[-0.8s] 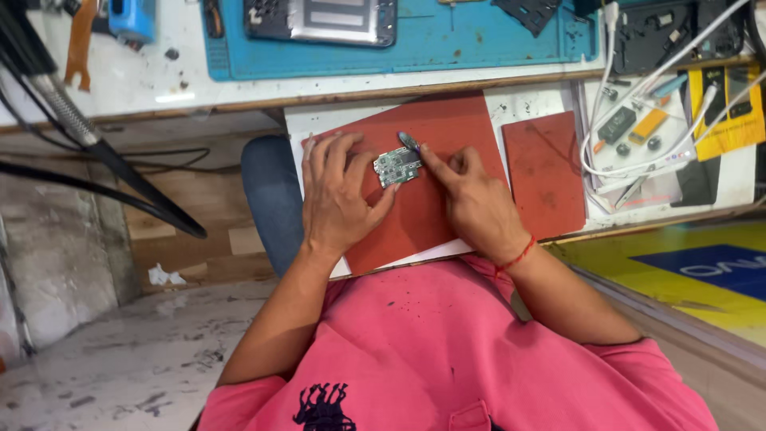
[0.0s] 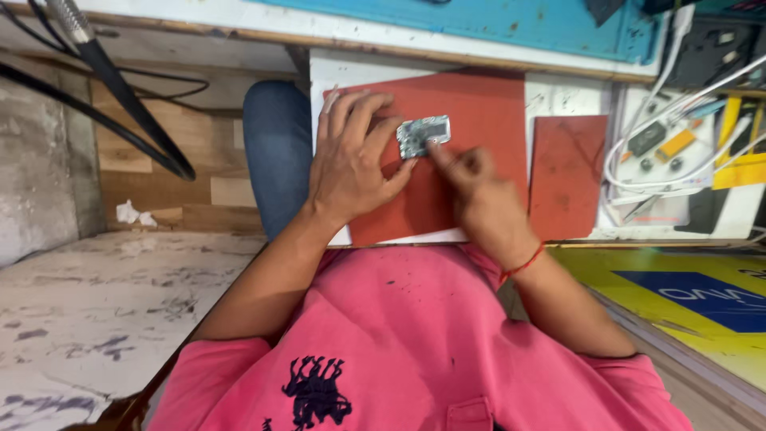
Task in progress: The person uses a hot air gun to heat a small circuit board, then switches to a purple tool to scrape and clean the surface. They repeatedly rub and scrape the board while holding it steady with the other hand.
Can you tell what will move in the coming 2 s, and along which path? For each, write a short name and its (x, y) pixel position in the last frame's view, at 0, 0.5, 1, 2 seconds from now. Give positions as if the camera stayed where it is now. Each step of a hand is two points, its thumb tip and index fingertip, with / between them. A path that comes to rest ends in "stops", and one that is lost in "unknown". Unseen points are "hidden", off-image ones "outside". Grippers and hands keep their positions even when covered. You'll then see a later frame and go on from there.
small green circuit board: (423, 135) (419, 128) (421, 117) (422, 114)
left hand: (410, 164)/(398, 122) (406, 155)/(396, 114) (407, 144)/(393, 104) (408, 141)/(392, 104)
right hand: (466, 180)/(438, 141) (460, 174)/(431, 136) (456, 157)/(431, 119) (462, 156)/(436, 115)

